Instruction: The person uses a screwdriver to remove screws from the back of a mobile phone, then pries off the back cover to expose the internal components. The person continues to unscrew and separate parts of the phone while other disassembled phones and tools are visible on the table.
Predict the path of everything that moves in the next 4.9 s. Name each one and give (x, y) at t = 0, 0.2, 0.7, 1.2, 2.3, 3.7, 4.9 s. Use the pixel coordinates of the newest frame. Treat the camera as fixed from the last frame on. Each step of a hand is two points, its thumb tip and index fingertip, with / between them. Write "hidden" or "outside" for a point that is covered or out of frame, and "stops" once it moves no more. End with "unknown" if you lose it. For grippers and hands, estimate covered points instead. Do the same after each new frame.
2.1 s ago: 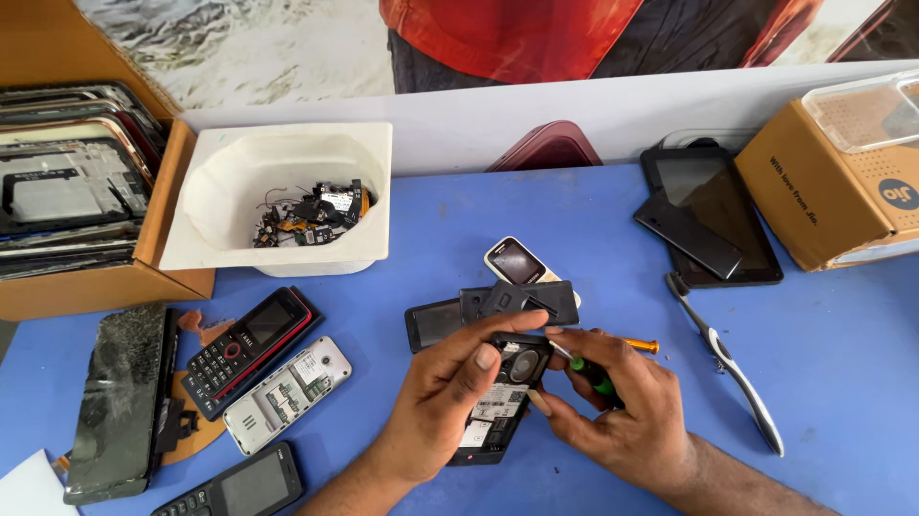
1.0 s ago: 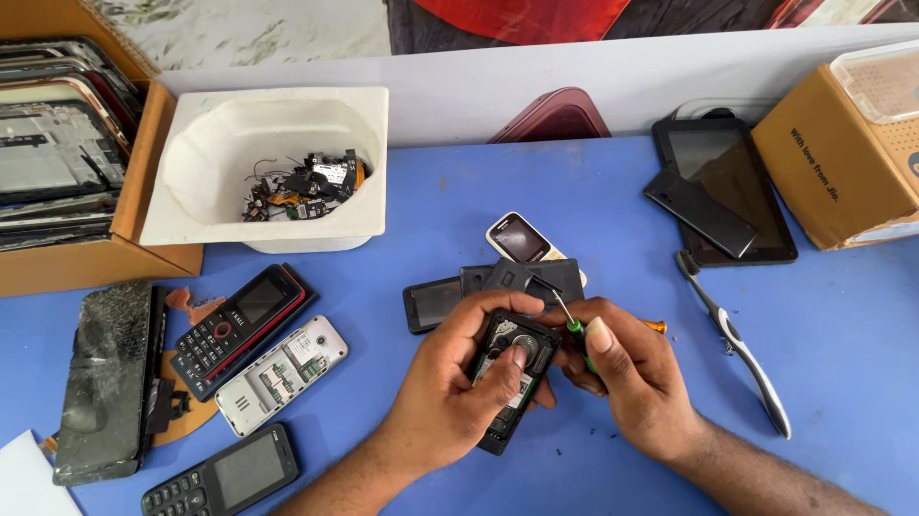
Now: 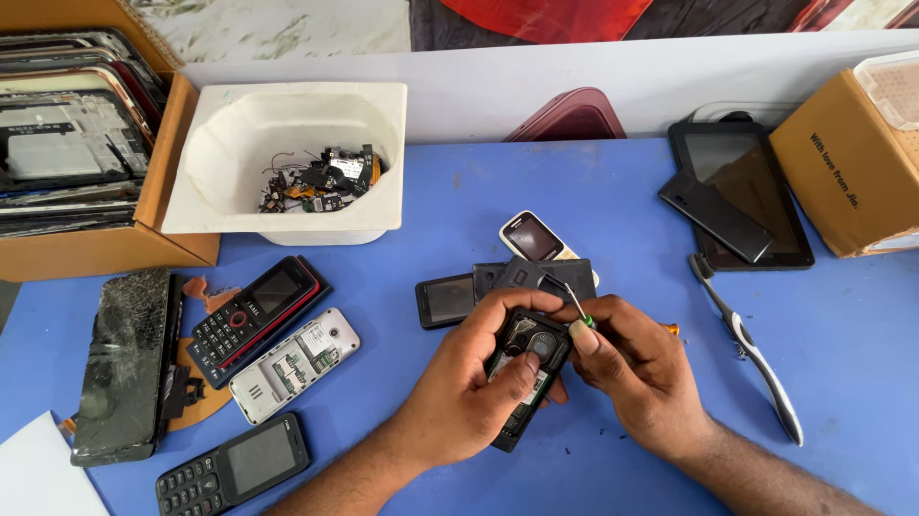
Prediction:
black phone with open back: (521, 380) (522, 378) (518, 378) (511, 377) (521, 380) (514, 356) (542, 388)
green and black screwdriver: (602, 348) (601, 349) (596, 351) (591, 357) (598, 354) (618, 312) (679, 414)
left hand: (542, 362)/(555, 307) (539, 360)/(557, 309) (536, 355)/(552, 315) (536, 352)/(541, 324) (540, 362)/(555, 320) (484, 297)/(537, 257) (540, 381)/(551, 277)
right hand: (588, 336)/(563, 325) (585, 337)/(560, 326) (579, 343)/(561, 329) (570, 351)/(562, 335) (576, 343)/(567, 334) (627, 298)/(622, 259) (636, 374)/(631, 345)

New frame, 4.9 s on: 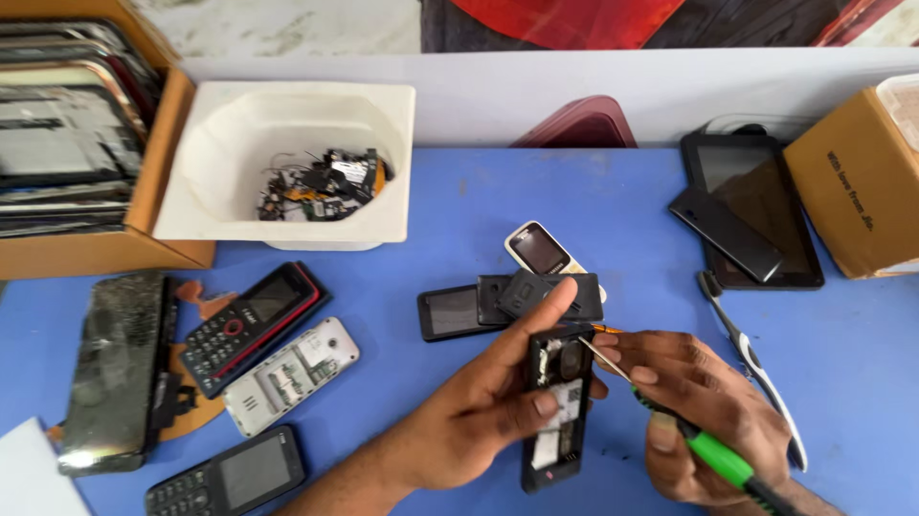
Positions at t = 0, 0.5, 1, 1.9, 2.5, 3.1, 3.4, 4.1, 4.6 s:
black phone with open back: (557, 409) (576, 417) (572, 435) stops
green and black screwdriver: (704, 444) (716, 468) (718, 489) (712, 486) (699, 507) (682, 503) (689, 494) (681, 502) (690, 497)
left hand: (557, 403)/(567, 291) (566, 428)/(587, 298) (547, 453)/(585, 315) (542, 458)/(585, 320) (545, 456)/(583, 321) (545, 448)/(582, 318) (544, 449)/(584, 318) (550, 442)/(582, 318) (549, 454)/(584, 323)
right hand: (657, 399)/(654, 369) (669, 422)/(667, 386) (672, 436)/(659, 409) (657, 421)/(651, 394) (640, 458)/(644, 419) (629, 455)/(628, 424) (642, 443)/(639, 419) (628, 452)/(627, 423) (639, 449)/(634, 421)

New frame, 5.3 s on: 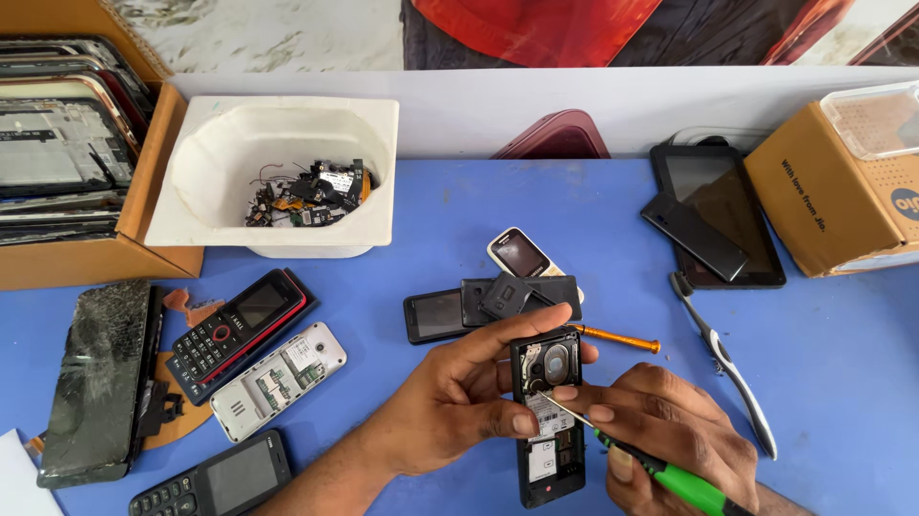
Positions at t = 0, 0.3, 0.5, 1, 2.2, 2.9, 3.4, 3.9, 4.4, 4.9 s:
black phone with open back: (549, 417) (548, 416) (549, 418) (549, 422) (550, 418) (549, 420) (551, 421) (551, 422) (539, 436) (542, 411)
green and black screwdriver: (668, 476) (672, 473) (672, 473) (675, 477) (674, 472) (684, 472) (704, 465) (723, 446) (715, 441) (706, 440)
left hand: (532, 428)/(560, 313) (535, 428)/(560, 311) (534, 429)/(562, 314) (531, 430)/(566, 318) (534, 433)/(563, 318) (533, 430)/(564, 318) (530, 429)/(563, 318) (531, 421)/(568, 317) (514, 458)/(561, 332) (522, 429)/(559, 319)
right hand: (616, 429)/(608, 404) (617, 422)/(611, 396) (618, 421)/(613, 398) (625, 430)/(613, 407) (615, 419)/(604, 401) (621, 419)/(610, 404) (647, 440)/(624, 405) (665, 434)/(643, 390) (666, 413)/(699, 399) (654, 408)/(687, 405)

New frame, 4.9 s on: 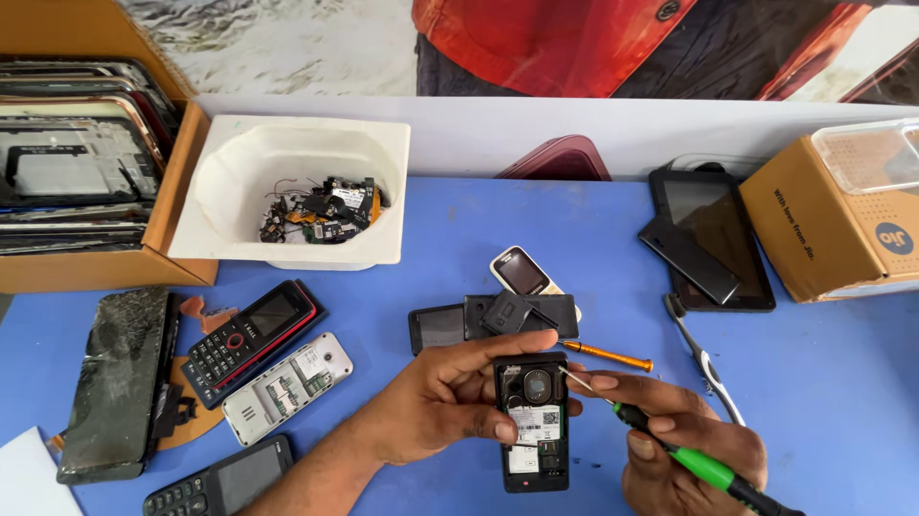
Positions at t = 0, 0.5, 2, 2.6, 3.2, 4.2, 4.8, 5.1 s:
black phone with open back: (533, 423) (530, 427) (524, 405) (525, 414) (516, 400) (500, 408) (502, 417) (502, 418)
green and black screwdriver: (688, 456) (705, 450) (719, 428) (720, 379) (693, 381) (578, 392) (562, 412) (558, 430)
left hand: (514, 440)/(552, 335) (512, 439)/(549, 346) (521, 422)/(555, 343) (526, 417)/(561, 346) (505, 393)/(532, 310) (512, 380)/(494, 333) (518, 401)/(508, 338) (517, 403)/(508, 339)
right hand: (640, 424)/(670, 421) (661, 433)/(678, 412) (663, 411)/(691, 381) (680, 390)/(690, 354) (663, 386)/(667, 361) (549, 409)/(619, 321) (546, 433)/(593, 361) (540, 460)/(587, 378)

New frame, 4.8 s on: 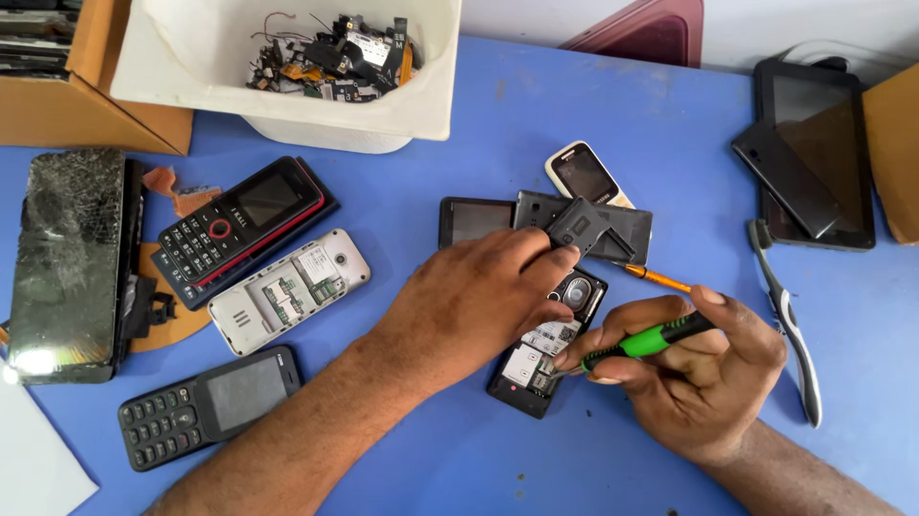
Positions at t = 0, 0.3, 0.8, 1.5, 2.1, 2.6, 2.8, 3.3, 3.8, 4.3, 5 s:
green and black screwdriver: (636, 345) (634, 367) (618, 377) (611, 386) (604, 392) (604, 398) (588, 419) (608, 421) (609, 411) (573, 427) (599, 406)
left hand: (568, 325)/(563, 252) (566, 326)/(563, 253) (567, 328)/(557, 268) (553, 316)/(544, 282) (558, 317)/(550, 276) (557, 309)/(554, 270) (556, 314)/(552, 272) (556, 314)/(556, 272) (551, 304)/(550, 269) (555, 315)/(552, 273) (556, 317)/(555, 272)
right hand: (604, 365)/(700, 292) (597, 394)/(692, 312) (579, 401)/(677, 327) (564, 387)/(563, 348) (546, 416)/(552, 378) (572, 394)/(583, 323) (564, 446)/(581, 407) (671, 419)/(583, 402) (676, 413)/(586, 404) (530, 433)/(590, 445) (564, 406)/(560, 335)

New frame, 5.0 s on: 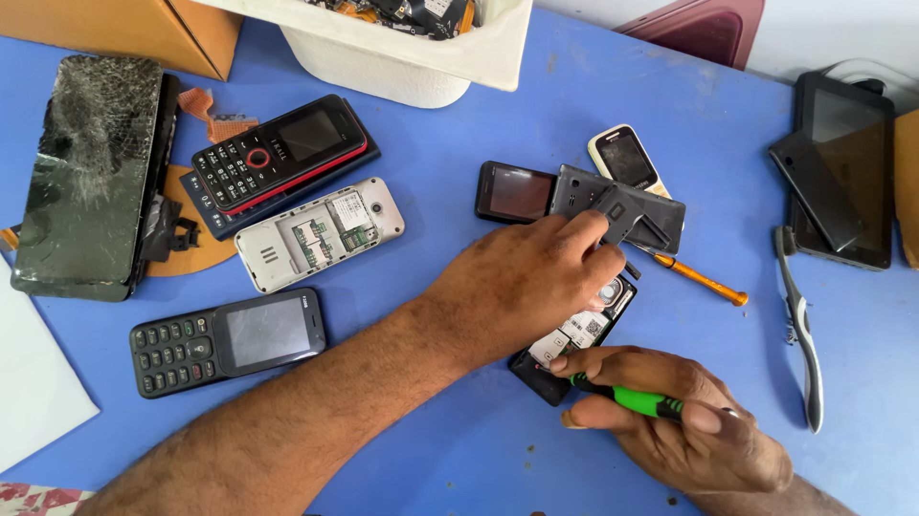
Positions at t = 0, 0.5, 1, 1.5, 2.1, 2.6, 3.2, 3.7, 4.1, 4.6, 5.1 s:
green and black screwdriver: (632, 398) (627, 394) (622, 415) (743, 342) (741, 301) (709, 304) (668, 336) (681, 336) (683, 341) (677, 359) (656, 368)
left hand: (596, 306)/(602, 261) (594, 308)/(602, 262) (594, 309)/(597, 267) (593, 329)/(597, 292) (605, 307)/(584, 296) (560, 429)/(558, 301) (532, 411)/(575, 313) stops
right hand: (594, 395)/(599, 324) (624, 418)/(608, 395) (568, 407)/(628, 428) (725, 334)/(746, 323) (723, 281)/(821, 246) (655, 302)/(781, 253) (619, 369)/(733, 279) (629, 356)/(753, 282) (635, 358)/(749, 287) (623, 383)/(756, 305) (602, 383)/(665, 327)

